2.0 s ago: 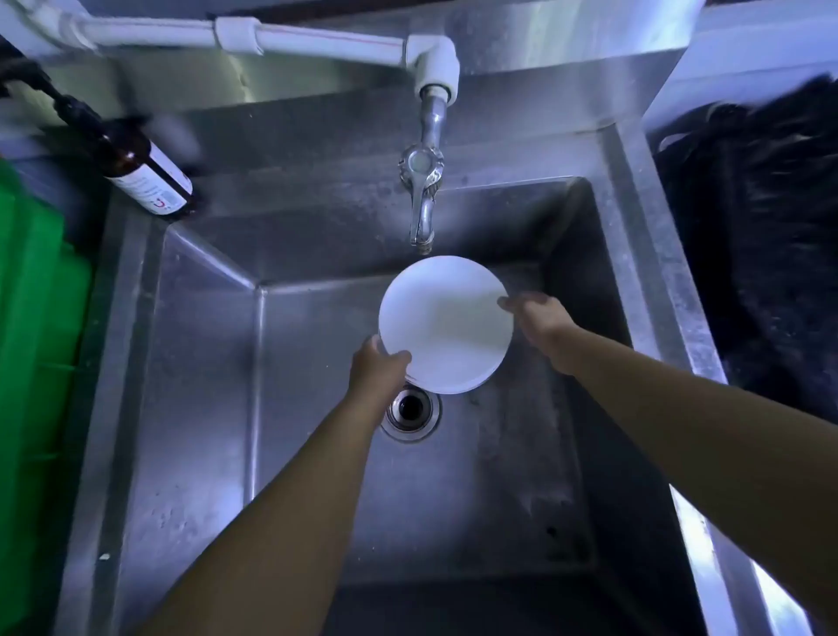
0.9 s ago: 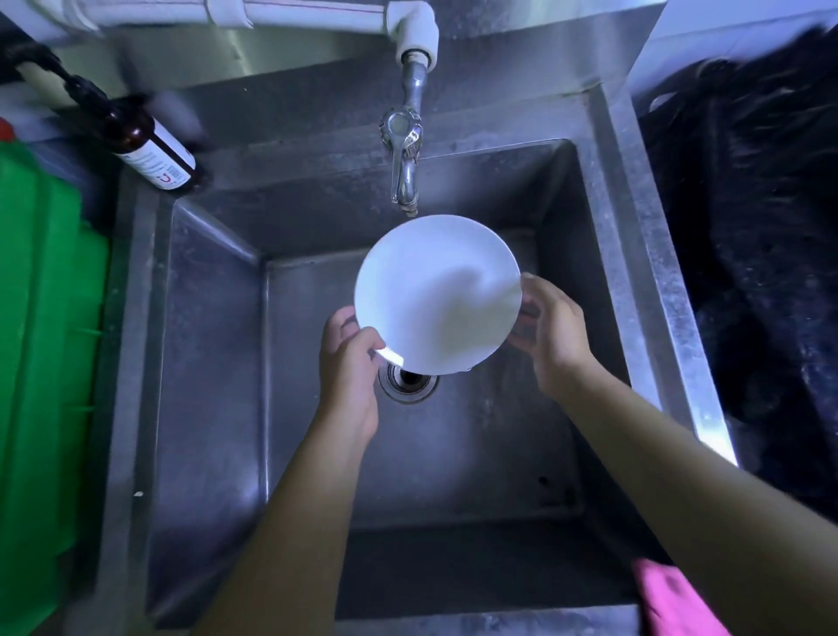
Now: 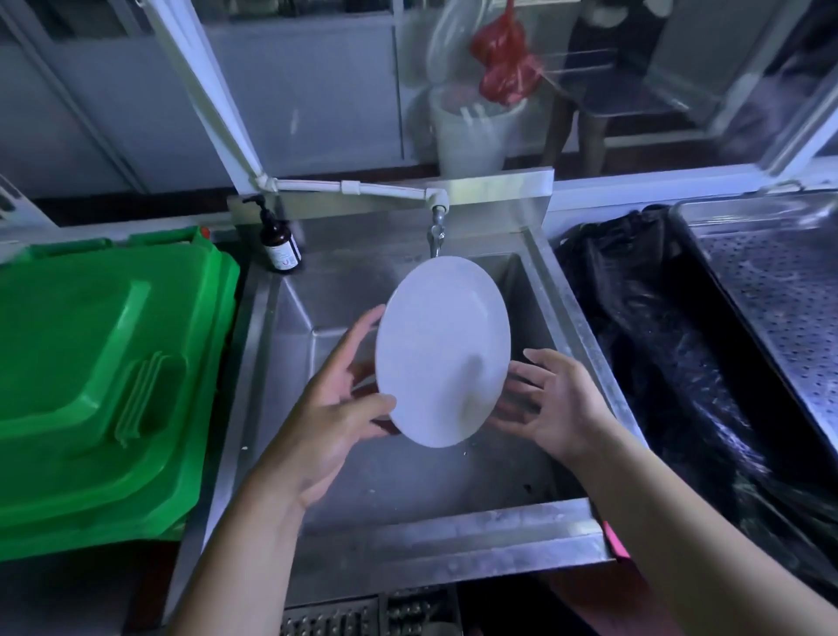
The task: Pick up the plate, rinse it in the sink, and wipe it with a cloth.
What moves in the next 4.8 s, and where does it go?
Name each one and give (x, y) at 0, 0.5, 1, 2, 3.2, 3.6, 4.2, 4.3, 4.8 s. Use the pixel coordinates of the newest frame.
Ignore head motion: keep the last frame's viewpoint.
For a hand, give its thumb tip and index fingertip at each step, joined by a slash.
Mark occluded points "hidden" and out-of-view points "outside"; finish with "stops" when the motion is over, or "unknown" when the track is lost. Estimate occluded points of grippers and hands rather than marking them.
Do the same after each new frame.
white round plate: (443, 351) (485, 370) (526, 459) (567, 427) (513, 436) (501, 457) (491, 462) (492, 461) (501, 465)
pink cloth with black trim: (615, 540) (615, 540) (615, 540) (625, 501) (635, 501) (632, 506) (620, 501) (618, 499) (591, 493)
left hand: (402, 406)/(397, 314) (459, 435)/(442, 362) (505, 518)/(489, 463) (538, 503)/(534, 440) (477, 494)/(477, 438) (467, 516)/(461, 456) (457, 521)/(449, 462) (456, 522)/(450, 462) (466, 539)/(460, 477)
right hand: (521, 360)/(498, 370) (547, 364)/(518, 383) (648, 498)/(626, 462) (661, 498)/(670, 491) (650, 480)/(657, 472) (634, 497)/(625, 493) (659, 524)/(624, 520) (648, 527)/(617, 522) (618, 518)/(595, 497)

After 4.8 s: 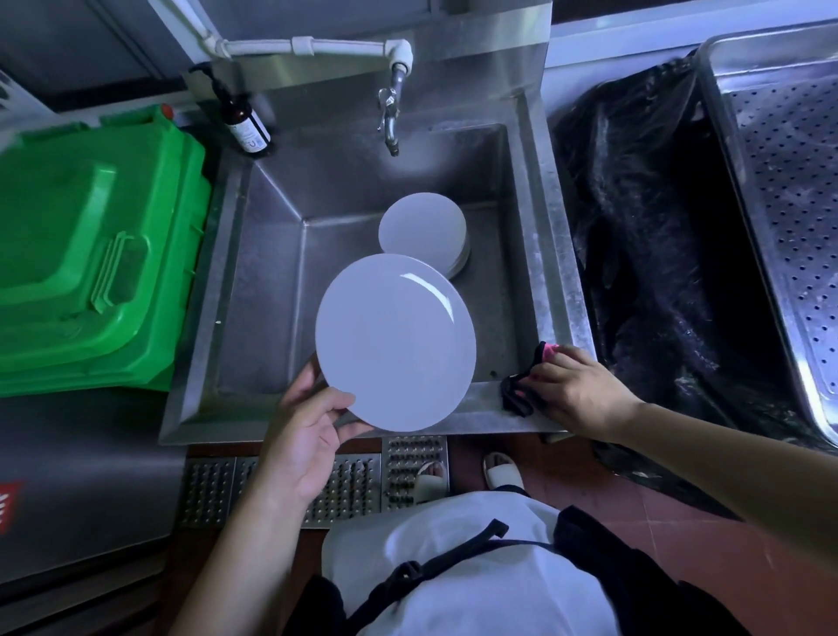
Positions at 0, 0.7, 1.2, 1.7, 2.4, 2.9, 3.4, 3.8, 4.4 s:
white round plate: (395, 342) (356, 249) (315, 165) (351, 179) (188, 98) (232, 128) (276, 132) (273, 130) (292, 170)
pink cloth with black trim: (532, 380) (509, 238) (490, 117) outside (350, 245) (537, 95) (508, 149) (483, 158) outside
left hand: (350, 400)/(351, 349) (303, 348)/(271, 254) (246, 319)/(135, 117) (300, 304)/(221, 100) (205, 325)/(20, 76) (176, 315)/(48, 121) (184, 325)/(70, 117) (173, 303)/(149, 172) (277, 345)/(254, 227)
right hand: (540, 401)/(524, 382) (507, 211)/(493, 204) (460, 98)/(443, 80) outside (388, 272)/(286, 284) (544, 49)/outside (500, 121)/(458, 85) (461, 146)/(438, 96) (313, 31)/outside

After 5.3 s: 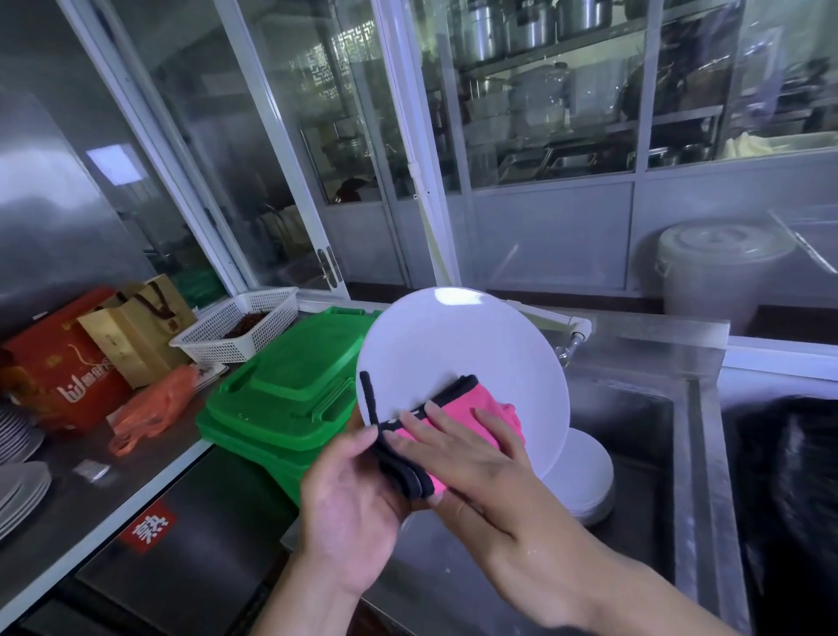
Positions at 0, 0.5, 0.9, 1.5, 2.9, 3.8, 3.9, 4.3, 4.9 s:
white round plate: (462, 387) (438, 392) (464, 396) (422, 401) (431, 391) (437, 408) (436, 413) (477, 457) (493, 491)
pink cloth with black trim: (448, 433) (542, 495) (437, 406) (493, 365) (568, 387) (460, 451) (501, 455) (501, 466) (514, 519)
left hand: (402, 471)/(416, 404) (385, 443)/(391, 377) (407, 457)/(434, 425) (369, 466)/(371, 389) (393, 429)/(404, 380) (393, 436)/(414, 405) (392, 437)/(413, 406) (437, 477)/(459, 443) (467, 481)/(482, 481)
right hand: (436, 486)/(392, 432) (535, 458)/(515, 468) (426, 467)/(396, 399) (493, 410)/(466, 353) (563, 350)/(553, 363) (460, 487)/(442, 446) (489, 473)/(480, 464) (472, 509)/(478, 457) (515, 543)/(508, 550)

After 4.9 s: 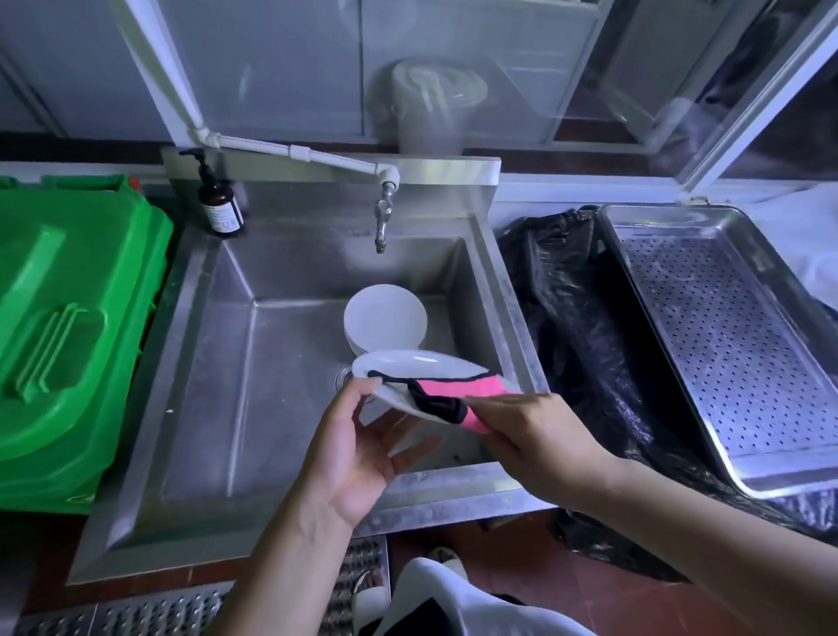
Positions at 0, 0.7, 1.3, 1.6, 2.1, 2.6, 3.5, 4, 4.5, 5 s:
white round plate: (426, 380) (449, 429) (459, 415) (431, 414) (405, 373) (422, 355) (430, 343) (397, 412) (366, 428) (375, 430)
pink cloth with black trim: (461, 399) (548, 445) (464, 318) (392, 311) (320, 389) (372, 420) (515, 389) (506, 401) (468, 396) (307, 357)
left hand: (391, 384)/(402, 375) (387, 457)/(393, 388) (417, 471)/(412, 389) (398, 459)/(391, 378) (282, 428)/(330, 380) (296, 369)/(386, 366) (334, 352)/(384, 334) (341, 419)/(348, 404) (320, 479)/(329, 435) (313, 482)/(324, 431)
right hand: (477, 421)/(460, 428) (530, 419)/(484, 400) (471, 336)/(443, 306) (398, 355)/(352, 303) (336, 477)/(283, 429) (406, 498)/(350, 456) (552, 442)/(508, 406) (512, 365)/(486, 376) (463, 355)/(440, 357) (346, 393)/(287, 359)

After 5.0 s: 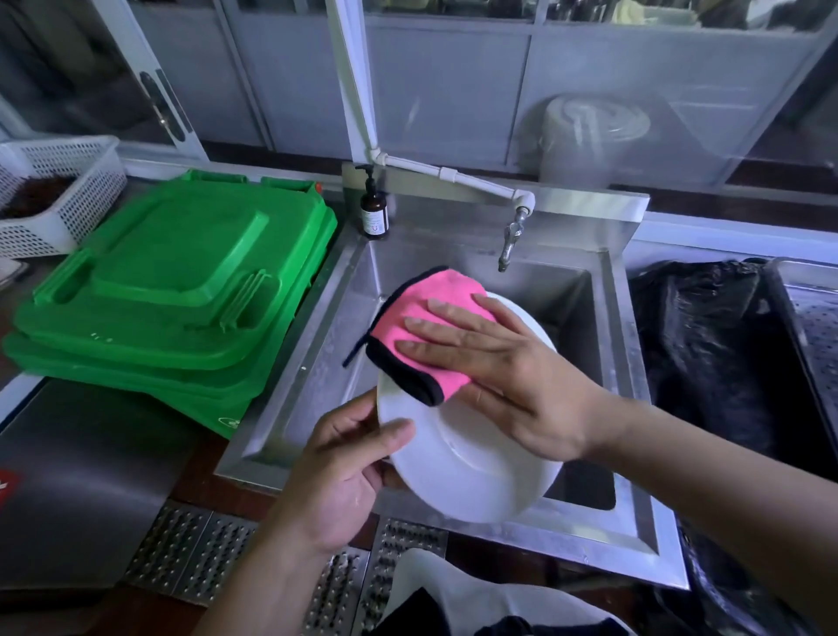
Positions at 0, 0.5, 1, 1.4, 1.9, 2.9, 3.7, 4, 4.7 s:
white round plate: (471, 409) (448, 360) (435, 305) (453, 316) (376, 293) (322, 309) (368, 367) (404, 389) (454, 350)
pink cloth with black trim: (429, 333) (519, 304) (483, 456) (579, 280) (416, 274) (339, 282) (424, 386) (444, 384) (537, 402)
left hand: (413, 434)/(428, 399) (375, 387)/(385, 350) (388, 353)/(397, 309) (393, 365)/(406, 319) (321, 349)/(343, 304) (255, 365)/(289, 312) (334, 370)/(345, 362) (362, 372)/(369, 374) (398, 406)/(401, 329)
right hand: (454, 371)/(413, 332) (528, 349)/(516, 303) (503, 410)/(480, 442) (545, 326)/(528, 279) (377, 332)/(368, 263) (333, 347)/(303, 276) (429, 425)/(403, 371) (463, 407)/(420, 378) (512, 384)/(497, 377)

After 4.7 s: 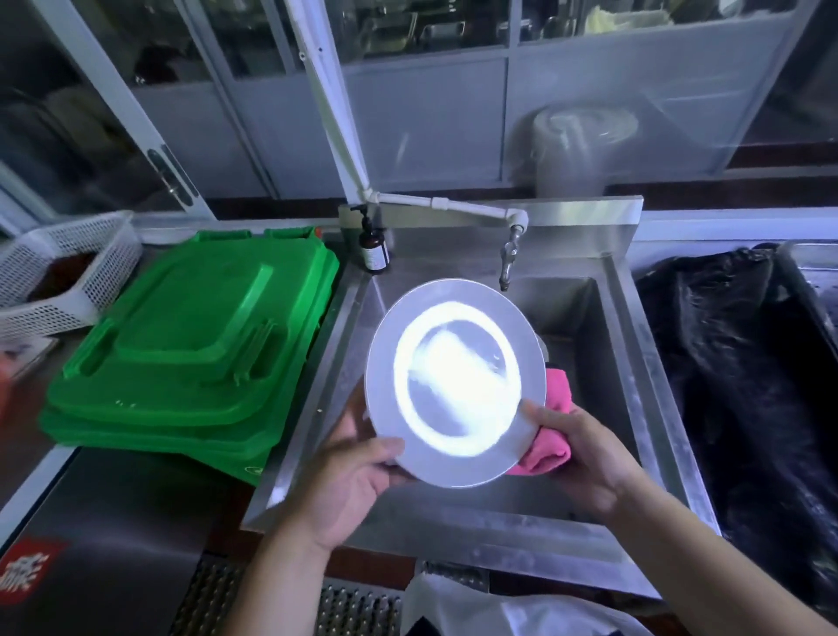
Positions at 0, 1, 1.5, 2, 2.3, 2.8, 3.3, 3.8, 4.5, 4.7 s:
white round plate: (456, 383) (474, 354) (447, 373) (546, 423) (508, 416) (471, 413) (464, 443) (493, 476) outside outside
pink cloth with black trim: (547, 426) (495, 338) (518, 462) (509, 313) (436, 408) (448, 496) (689, 550) (650, 563) outside outside
left hand: (403, 448)/(399, 369) (432, 433)/(423, 352) (407, 461)/(397, 378) (485, 504)/(481, 388) (470, 485)/(470, 402) (405, 443)/(439, 426) (423, 460)/(433, 423) (445, 495)/(455, 451) outside outside
right hand: (519, 411)/(504, 404) (471, 404)/(465, 318) (532, 473)/(489, 481) (493, 358)/(468, 308) (427, 438)/(394, 390) (435, 500)/(465, 569) (682, 513)/(660, 539) (615, 595)/(620, 543) outside outside

